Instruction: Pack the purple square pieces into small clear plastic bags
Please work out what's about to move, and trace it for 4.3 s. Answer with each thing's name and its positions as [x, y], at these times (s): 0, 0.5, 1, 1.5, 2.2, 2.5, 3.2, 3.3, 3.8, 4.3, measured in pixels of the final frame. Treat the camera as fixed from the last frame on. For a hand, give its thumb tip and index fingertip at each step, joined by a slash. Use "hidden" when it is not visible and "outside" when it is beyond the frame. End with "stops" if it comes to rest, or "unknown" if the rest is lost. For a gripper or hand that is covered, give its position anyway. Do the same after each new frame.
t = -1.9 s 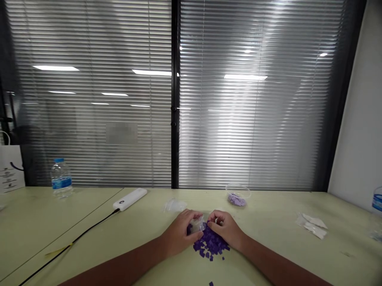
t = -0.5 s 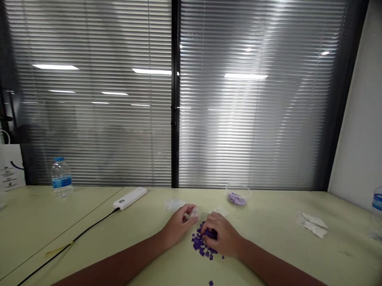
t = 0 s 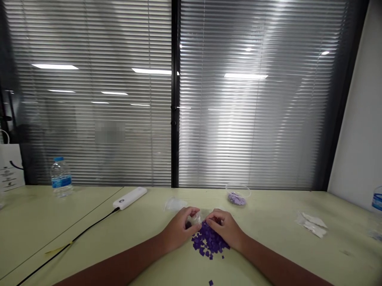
small clear plastic bag: [194, 220] [196, 224] [195, 220] [194, 219] [197, 225] [196, 225] [196, 223] [196, 220] [190, 210] [192, 216]
left hand: [199, 225]/[200, 212] [202, 232]/[203, 217] [200, 227]/[201, 213] [199, 225]/[200, 213] [201, 232]/[203, 218] [201, 232]/[202, 218] [201, 229]/[202, 215] [201, 225]/[202, 215] [194, 208]/[195, 202] [198, 220]/[197, 202]
right hand: [206, 220]/[206, 224] [205, 222]/[204, 223] [208, 217]/[205, 223] [205, 226]/[205, 230] [206, 219]/[203, 220] [206, 221]/[202, 221] [210, 216]/[204, 217] [210, 215]/[205, 216] [207, 234]/[203, 234] [205, 232]/[203, 234]

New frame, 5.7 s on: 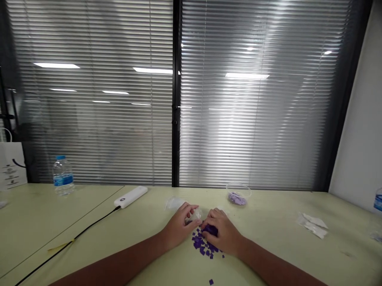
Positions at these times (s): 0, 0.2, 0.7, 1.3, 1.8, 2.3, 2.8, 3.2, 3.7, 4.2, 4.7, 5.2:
small clear plastic bag: [195, 216] [195, 216] [196, 219] [198, 225] [194, 217] [195, 219] [195, 219] [195, 219] [196, 219] [198, 222] [198, 225] [192, 213]
purple square piece: hidden hidden hidden hidden hidden hidden hidden hidden [204, 229] [208, 219] hidden hidden
left hand: [199, 221]/[200, 209] [199, 222]/[201, 209] [199, 224]/[200, 211] [201, 234]/[204, 216] [200, 221]/[200, 208] [200, 225]/[200, 211] [199, 225]/[201, 211] [200, 226]/[201, 211] [199, 226]/[201, 211] [200, 230]/[203, 215] [200, 233]/[204, 217] [196, 211]/[199, 214]
right hand: [205, 233]/[203, 232] [205, 234]/[203, 232] [205, 230]/[205, 233] [208, 216]/[206, 223] [205, 237]/[201, 232] [204, 238]/[201, 234] [203, 232]/[203, 235] [203, 236]/[202, 234] [203, 230]/[204, 233] [208, 216]/[209, 222] [210, 214]/[209, 221] [211, 227]/[208, 227]

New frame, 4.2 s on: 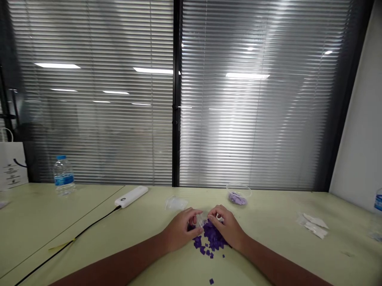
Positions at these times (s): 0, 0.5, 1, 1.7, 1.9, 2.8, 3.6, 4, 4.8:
small clear plastic bag: [198, 222] [198, 224] [192, 213] [193, 218] [195, 219] [196, 222] [193, 214] [196, 222] [196, 222]
left hand: [200, 230]/[203, 215] [201, 232]/[204, 216] [196, 210]/[199, 214] [198, 222]/[200, 210] [198, 224]/[201, 213] [200, 228]/[203, 216] [198, 215]/[200, 212] [202, 227]/[202, 220] [201, 228]/[202, 215]
right hand: [208, 215]/[209, 221] [210, 214]/[210, 221] [211, 227]/[208, 226] [208, 231]/[205, 230] [207, 228]/[206, 229] [209, 215]/[210, 222] [208, 232]/[205, 232] [208, 216]/[208, 223] [211, 217]/[208, 221]

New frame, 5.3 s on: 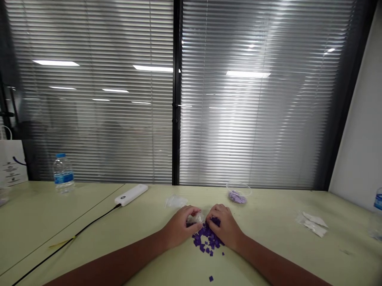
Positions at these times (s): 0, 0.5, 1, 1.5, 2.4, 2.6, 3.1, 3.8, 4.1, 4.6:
small clear plastic bag: [195, 219] [197, 222] [194, 212] [193, 216] [197, 222] stops
left hand: [200, 225]/[202, 213] [203, 230]/[204, 216] [199, 214]/[200, 209] [199, 221]/[200, 208] [202, 230]/[203, 211] [201, 230]/[204, 212] [205, 232]/[204, 217] [203, 231]/[203, 215] stops
right hand: [210, 219]/[208, 222] [207, 217]/[205, 220] [210, 217]/[208, 220] [209, 231]/[204, 229] [209, 217]/[205, 221] [206, 227]/[202, 229] [205, 225]/[202, 230] [206, 224]/[203, 228] [206, 225]/[203, 228] [212, 223]/[210, 225]

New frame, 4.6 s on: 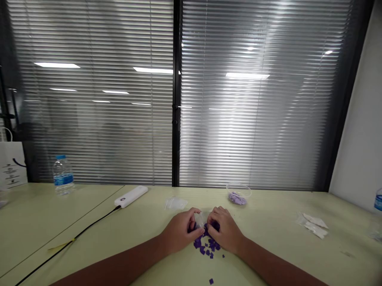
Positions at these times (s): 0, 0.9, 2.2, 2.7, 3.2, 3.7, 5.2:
small clear plastic bag: [197, 222] [198, 223] [198, 226] [200, 225] [200, 225] [194, 213] [195, 217]
left hand: [202, 230]/[202, 217] [202, 233]/[203, 219] [201, 237]/[203, 223] [201, 237]/[203, 222] [203, 235]/[203, 223] [201, 216]/[198, 215] [202, 221]/[199, 217]
right hand: [212, 224]/[210, 226] [209, 225]/[208, 227] [207, 220]/[207, 225] [208, 218]/[209, 223] [208, 217]/[206, 223] [211, 230]/[203, 225] [206, 234]/[202, 236]

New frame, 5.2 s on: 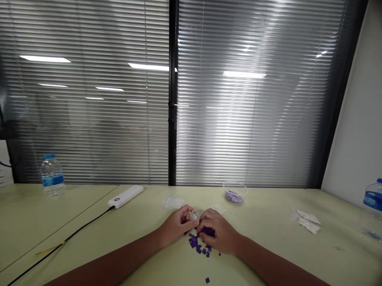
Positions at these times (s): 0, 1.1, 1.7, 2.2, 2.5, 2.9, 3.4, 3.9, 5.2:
right hand: [202, 235]/[198, 236] [208, 213]/[205, 218] [208, 227]/[202, 226] [206, 214]/[202, 217] [211, 215]/[207, 217] [210, 224]/[207, 224] [210, 219]/[207, 222] [208, 220]/[205, 221] [207, 223]/[204, 224]

